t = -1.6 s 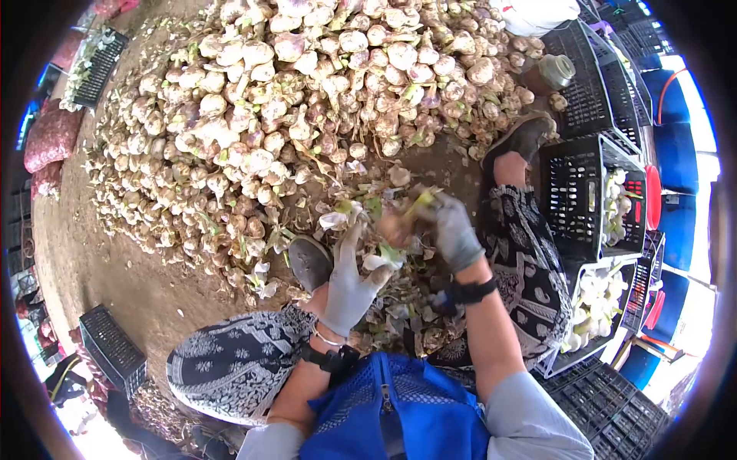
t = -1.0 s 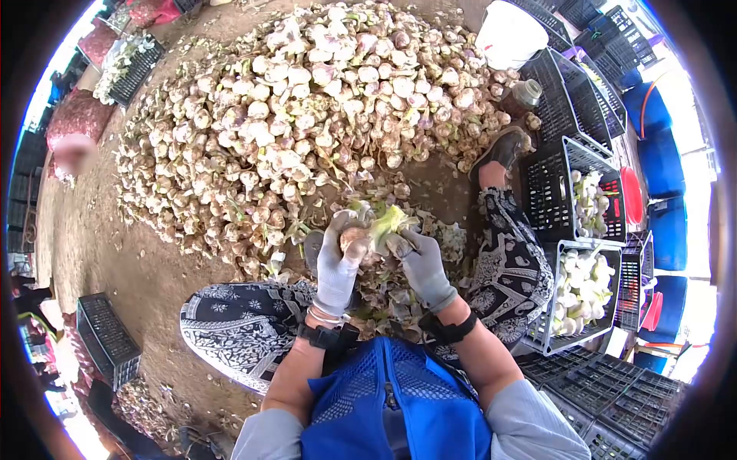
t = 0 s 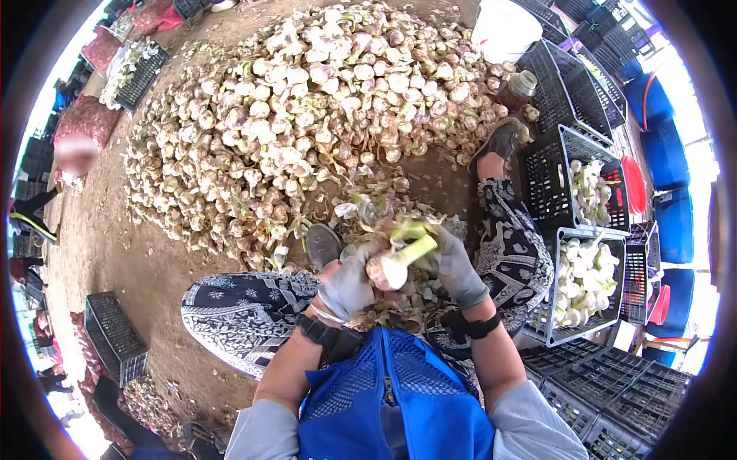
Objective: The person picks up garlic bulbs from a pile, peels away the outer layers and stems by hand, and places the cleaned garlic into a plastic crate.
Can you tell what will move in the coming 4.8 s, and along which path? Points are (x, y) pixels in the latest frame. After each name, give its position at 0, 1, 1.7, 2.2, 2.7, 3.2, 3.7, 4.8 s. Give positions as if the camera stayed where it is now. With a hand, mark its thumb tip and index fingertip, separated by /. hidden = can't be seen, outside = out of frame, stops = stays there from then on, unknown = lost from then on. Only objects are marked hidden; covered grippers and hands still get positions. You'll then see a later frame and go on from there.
large garlic bulb with green stem: (387, 270) (441, 238) hidden hidden hidden hidden hidden hidden
small garlic bulb: (401, 184) (401, 184) (400, 182) (400, 181) (363, 222) (363, 232) (368, 246) (209, 319)
left hand: (382, 252)/(397, 240) (297, 229)/(292, 218) (383, 252)/(385, 248) (369, 229)/(369, 227) (365, 228)/(356, 204) (370, 241)/(360, 215) (349, 228)/(378, 244) (196, 327)/(198, 324)
right hand: (415, 255)/(411, 221) (472, 218)/(443, 214) (585, 238)/(598, 226) (402, 189)/(398, 178) (379, 204)/(374, 197) (382, 233)/(376, 224) (384, 244)/(383, 237) (372, 234)/(368, 244)

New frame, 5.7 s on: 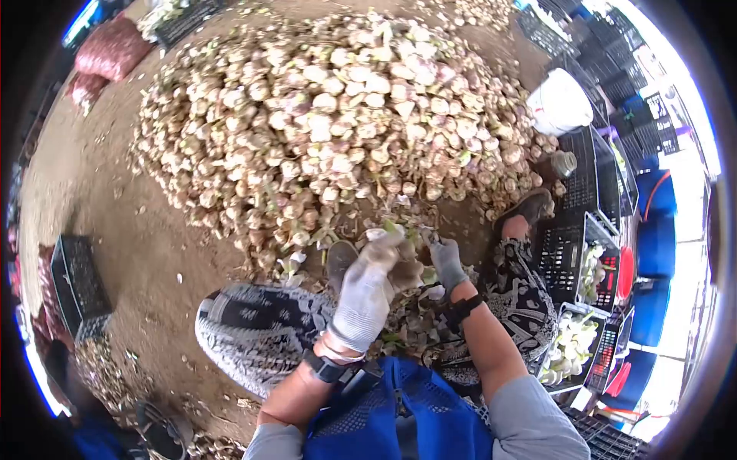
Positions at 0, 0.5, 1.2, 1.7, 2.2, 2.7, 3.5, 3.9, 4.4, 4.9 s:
garlic bulb with short green stem: hidden hidden (423, 193) (399, 222) (400, 261) (403, 269) (409, 273) (418, 306) (437, 288) (463, 284)
left hand: (385, 248)/(402, 237) (390, 247)/(396, 242) (391, 251)/(394, 247) (387, 237)/(392, 234) (422, 272)/(400, 241) (403, 268)/(403, 251) (399, 259)/(408, 253) (415, 274)/(427, 294) (418, 283)/(420, 277) (428, 299)/(417, 283)
right hand: (428, 238)/(422, 243) (434, 206)/(430, 194) (426, 207)/(429, 193) (399, 232)/(403, 213) (414, 252)/(412, 248) (416, 263)/(417, 255) (411, 279)/(410, 266) (431, 279)/(427, 252) (452, 282)/(448, 272) (482, 283)/(473, 274)

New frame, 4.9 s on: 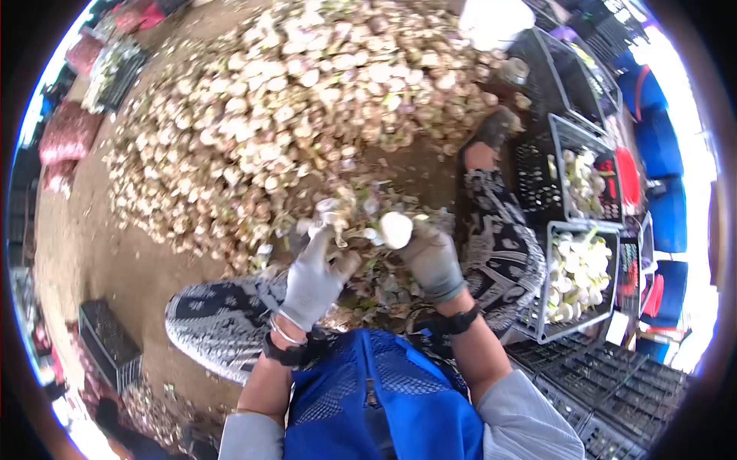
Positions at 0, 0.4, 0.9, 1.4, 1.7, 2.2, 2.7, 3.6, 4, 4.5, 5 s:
small garlic bulb with thin stem: hidden hidden (343, 159) (332, 203) (335, 215) (333, 220) (333, 222) (354, 259) (363, 241) (379, 229) (407, 218)
left hand: (346, 254)/(333, 241) (360, 251)/(362, 237) (345, 221)/(343, 217) (334, 217)/(326, 207) (337, 226)/(325, 198) (337, 233)/(329, 205) (337, 231)/(329, 208) (341, 237)/(362, 252) (340, 227)/(349, 219) (359, 242)/(347, 232) (354, 238)/(363, 241)
right hand: (417, 223)/(404, 215) (569, 238)/(579, 224) (353, 159)/(344, 145) (347, 205)/(339, 188) (339, 200)/(341, 194) (346, 212)/(346, 204) (350, 223)/(346, 207) (368, 229)/(350, 218) (383, 234)/(381, 229) (406, 225)/(397, 219) (435, 208)/(418, 203)

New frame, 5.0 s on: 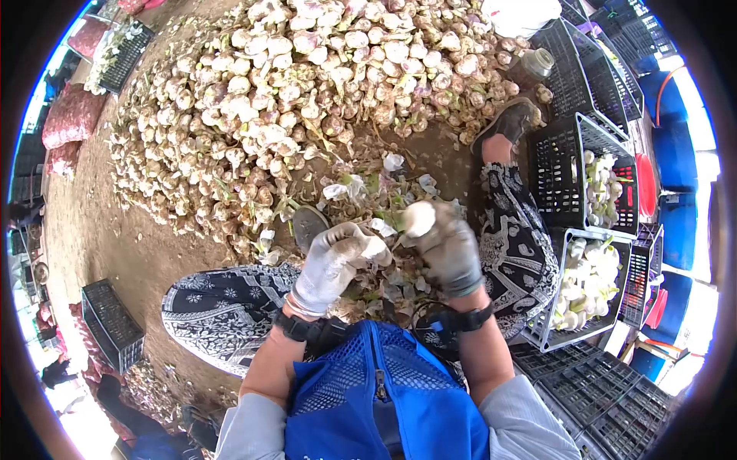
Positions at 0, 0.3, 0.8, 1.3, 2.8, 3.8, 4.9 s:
garlic bulb with pale green stem: hidden hidden (396, 128) (336, 200) (354, 243) (314, 283) (294, 312)
left hand: (359, 240)/(369, 243) (350, 221)/(354, 217) (343, 207)/(348, 207) (349, 208)/(331, 188) (344, 220)/(373, 239) (286, 297)/(278, 285) (270, 347)/(257, 335)
right hand: (450, 209)/(432, 201) (578, 187)/(572, 183) (396, 135)/(392, 122) (363, 169)/(354, 181) (373, 222)/(366, 195) (316, 253)/(300, 246) (319, 273)/(297, 267)

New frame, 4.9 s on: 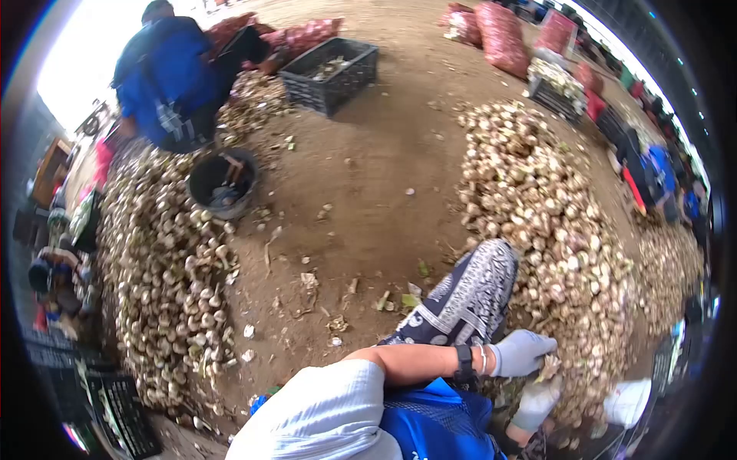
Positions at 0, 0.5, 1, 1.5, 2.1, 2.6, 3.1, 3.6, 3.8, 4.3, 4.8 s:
garlic bulb with pale green stem: (548, 368) (555, 379) (550, 393) (548, 397) (551, 392) (549, 369) (543, 369) (549, 368) (543, 366) stops
left hand: (539, 362)/(547, 353) (538, 374)/(544, 368) (544, 387)/(541, 386) (548, 388)/(537, 389) (540, 383)/(535, 379) (550, 366)/(556, 361) (549, 370)/(549, 365) (554, 362)/(551, 362) (554, 365)/(551, 363) (550, 352)/(552, 355) (550, 358)/(551, 360)
right hand: (562, 373)/(555, 358) (567, 390)/(566, 378) (558, 394)/(562, 390) (551, 400)/(561, 396) (555, 397)/(559, 390) (541, 385)/(539, 378) (531, 387)/(537, 379) (537, 383)/(541, 376) (536, 382)/(538, 376) (534, 381)/(537, 376) (542, 376)/(539, 373)

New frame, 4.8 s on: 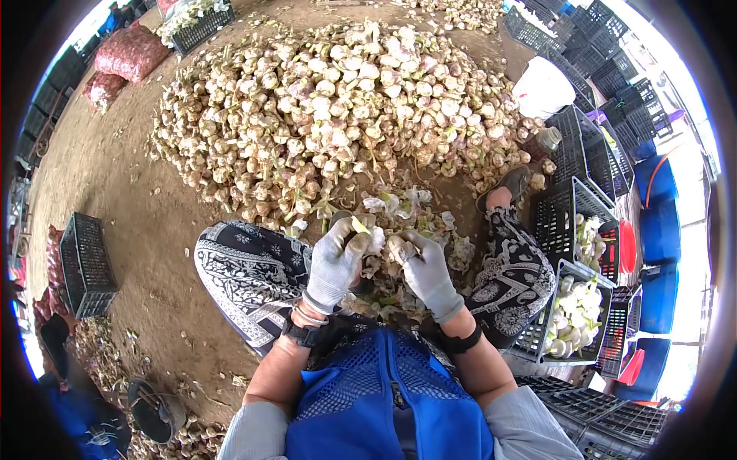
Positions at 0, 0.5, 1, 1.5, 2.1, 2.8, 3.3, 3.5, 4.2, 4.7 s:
brownish garlic bulb: hidden hidden hidden hidden hidden hidden hidden hidden (380, 190) (378, 212)
left hand: (363, 234)/(371, 229) (353, 232)/(364, 223) (351, 232)/(360, 226) (349, 233)/(358, 228) (360, 233)/(360, 231) (354, 231)/(363, 237) (396, 227)/(401, 230) (388, 233)/(390, 233) (374, 220)/(369, 211) (381, 223)/(371, 202)
right hand: (391, 245)/(388, 242) (390, 258)/(389, 242) (393, 246)/(397, 236) (387, 248)/(391, 242) (386, 249)/(376, 249) (380, 259)/(373, 231) (562, 221)/(555, 216) (462, 184)/(454, 186) (392, 193)/(388, 190) (391, 198)/(389, 199)

